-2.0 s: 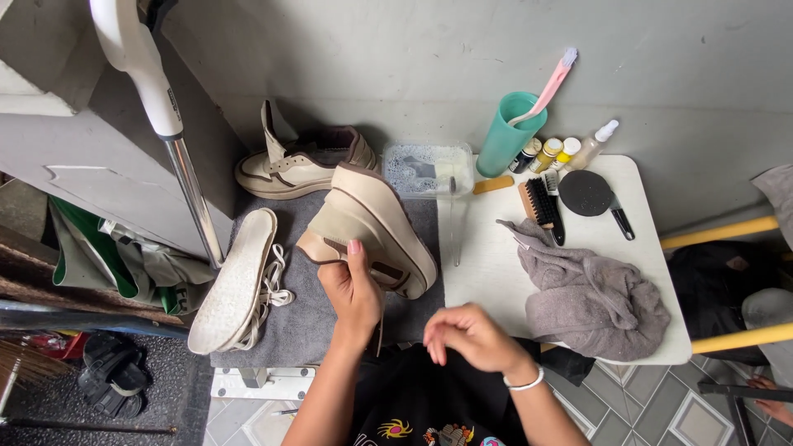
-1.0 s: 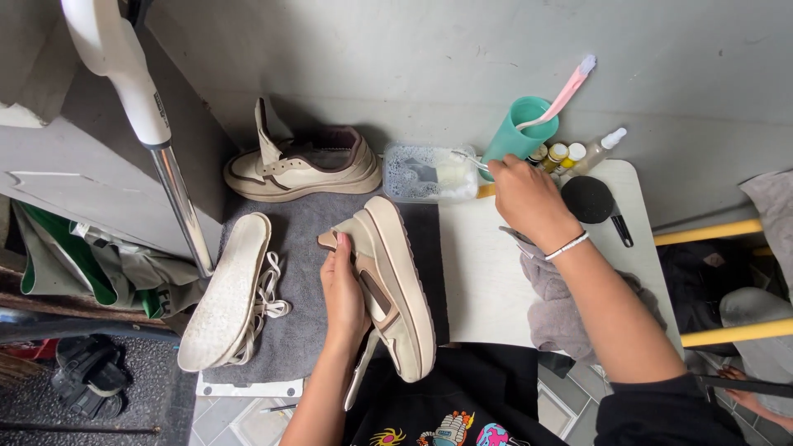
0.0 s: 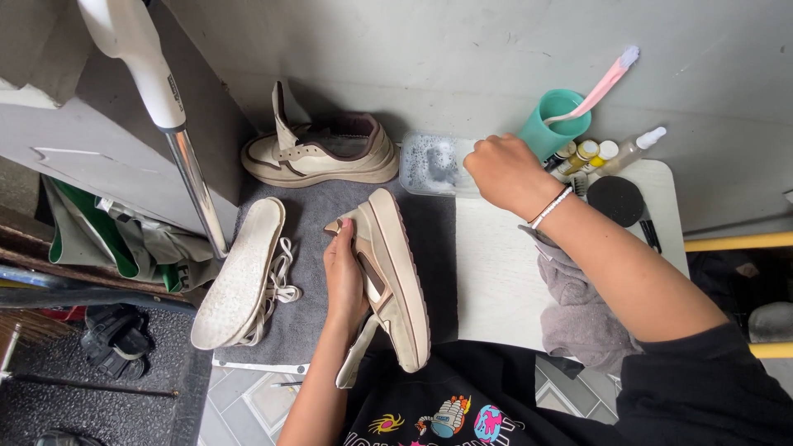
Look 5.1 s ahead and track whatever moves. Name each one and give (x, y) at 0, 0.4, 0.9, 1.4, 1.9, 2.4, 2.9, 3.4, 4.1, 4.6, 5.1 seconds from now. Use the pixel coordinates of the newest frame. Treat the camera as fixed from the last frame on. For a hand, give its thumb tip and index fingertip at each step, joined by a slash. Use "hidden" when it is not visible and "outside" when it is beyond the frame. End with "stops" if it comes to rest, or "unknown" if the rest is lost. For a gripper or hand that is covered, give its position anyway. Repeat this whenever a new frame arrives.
beige and brown sneaker: (390, 279) (392, 277) (391, 277) (401, 276) (410, 279) (412, 280) (418, 276) stops
clear gray toothbrush: (498, 171) (493, 173) (517, 172) (526, 176) (525, 172) (520, 177) (523, 184) (499, 243) (492, 250) (481, 255) (480, 263)
left hand: (346, 215)/(363, 230) (352, 212)/(370, 229) (357, 211)/(375, 231) (367, 218)/(378, 234) (381, 223)/(388, 239) (384, 223)/(392, 240) (387, 220)/(398, 238) (381, 221)/(394, 238) (387, 220)/(397, 245) stops
right hand: (488, 166)/(485, 176) (508, 182)/(498, 175) (532, 185)/(522, 175) (535, 184)/(523, 175) (535, 183)/(525, 177) (530, 185)/(516, 176) (533, 191)/(517, 183) (512, 239)/(492, 230) (504, 241)/(491, 249) (490, 250)/(483, 258) (485, 256)/(481, 265)

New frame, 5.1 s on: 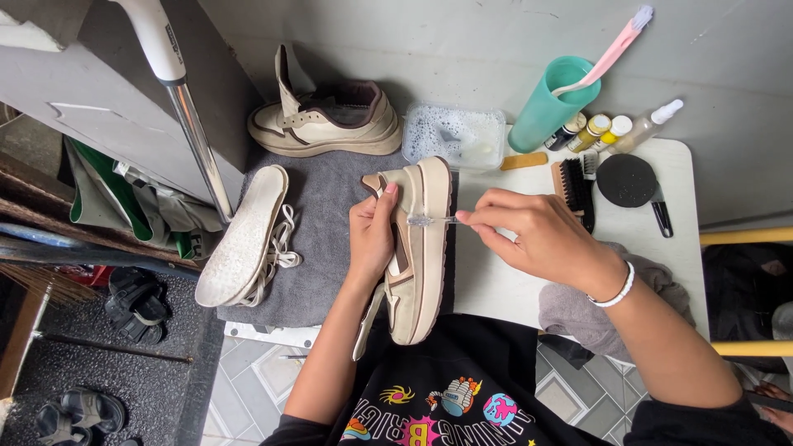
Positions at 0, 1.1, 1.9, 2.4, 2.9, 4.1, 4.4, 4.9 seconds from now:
clear gray toothbrush: (463, 219) (463, 231) (465, 229) (472, 215) (465, 231) (475, 218) (476, 233) (469, 238)
right hand: (477, 222)/(472, 231) (474, 232)/(468, 243) (476, 232)/(473, 245) (485, 223)/(484, 237) (475, 235)/(469, 248) (488, 224)/(481, 237) (488, 235)/(483, 246) (481, 239)/(482, 251)

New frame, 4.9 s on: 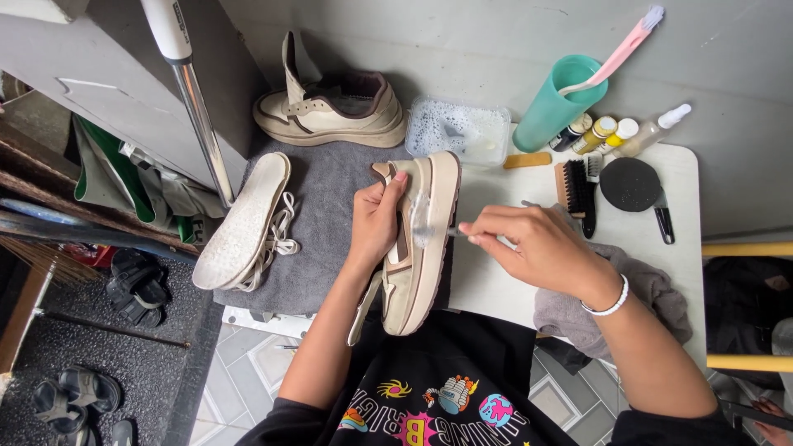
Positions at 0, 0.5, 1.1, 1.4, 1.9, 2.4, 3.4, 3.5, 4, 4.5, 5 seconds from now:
clear gray toothbrush: (466, 232) (467, 233) (462, 223) (453, 224) (445, 213) (459, 239) (459, 226) (456, 229) (456, 235) (457, 233) (471, 227)
left hand: (396, 174)/(394, 207) (397, 172)/(396, 204) (392, 171)/(392, 203) (388, 172)/(388, 198) (383, 184)/(397, 197) (403, 190)/(406, 212) (401, 195)/(404, 212) (401, 196)/(402, 212) (391, 194)/(401, 193) (395, 205)/(407, 206) (392, 209)/(408, 201)
right hand: (478, 232)/(478, 245) (475, 235)/(474, 247) (471, 224)/(470, 235) (461, 226)/(458, 235) (456, 217)/(452, 224) (474, 240)/(466, 247) (472, 229)/(469, 235) (469, 235)/(466, 241) (467, 236)/(461, 247) (468, 234)/(466, 243) (482, 231)/(480, 240)

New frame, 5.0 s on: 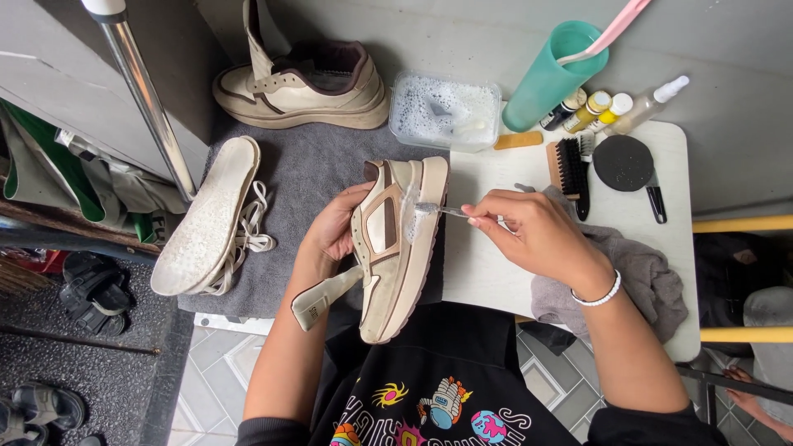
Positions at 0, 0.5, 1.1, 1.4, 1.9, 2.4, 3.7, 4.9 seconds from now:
clear gray toothbrush: (468, 214) (460, 217) (446, 219) (447, 217) (450, 207) (447, 218) (452, 202) (447, 208)
left hand: (377, 198)/(394, 189) (390, 217)/(396, 201) (402, 221)/(402, 213) (405, 219)/(404, 214) (405, 223)/(398, 222) (400, 235)/(389, 238) (404, 235)/(388, 237) (406, 230)/(383, 232)
right hand: (481, 218)/(479, 228) (474, 221)/(472, 230) (456, 220)/(457, 230) (458, 217)/(462, 228) (463, 207)/(469, 219) (457, 220)/(460, 228) (464, 208)/(466, 215) (459, 215)/(457, 226)

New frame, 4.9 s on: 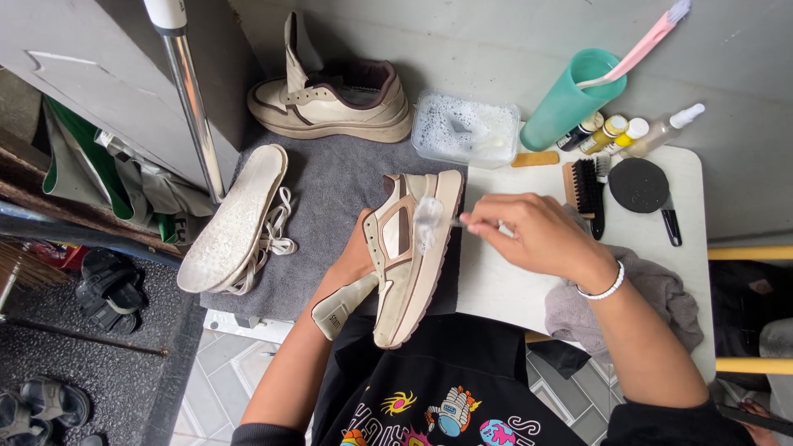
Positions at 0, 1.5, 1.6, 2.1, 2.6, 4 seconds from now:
right hand: (480, 229)/(477, 239) (477, 225)/(476, 233) (483, 217)/(480, 225) (482, 233)/(484, 242) (489, 217)/(489, 226) (476, 222)/(475, 230)

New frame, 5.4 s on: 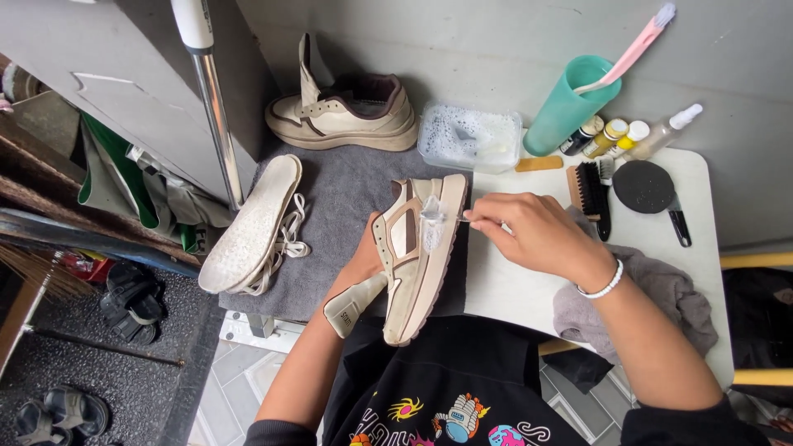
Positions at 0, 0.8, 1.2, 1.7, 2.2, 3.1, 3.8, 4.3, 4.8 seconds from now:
clear gray toothbrush: (473, 218) (473, 227) (469, 237) (470, 231) (476, 209) (475, 225) (484, 198) (474, 229) (470, 234)
right hand: (483, 217)/(481, 225) (483, 228)/(480, 231) (481, 235)/(477, 241) (481, 229)/(482, 238) (483, 221)/(485, 228) (482, 233)/(484, 240) (491, 206)/(494, 212) (486, 234)/(477, 241) (479, 233)/(476, 241)

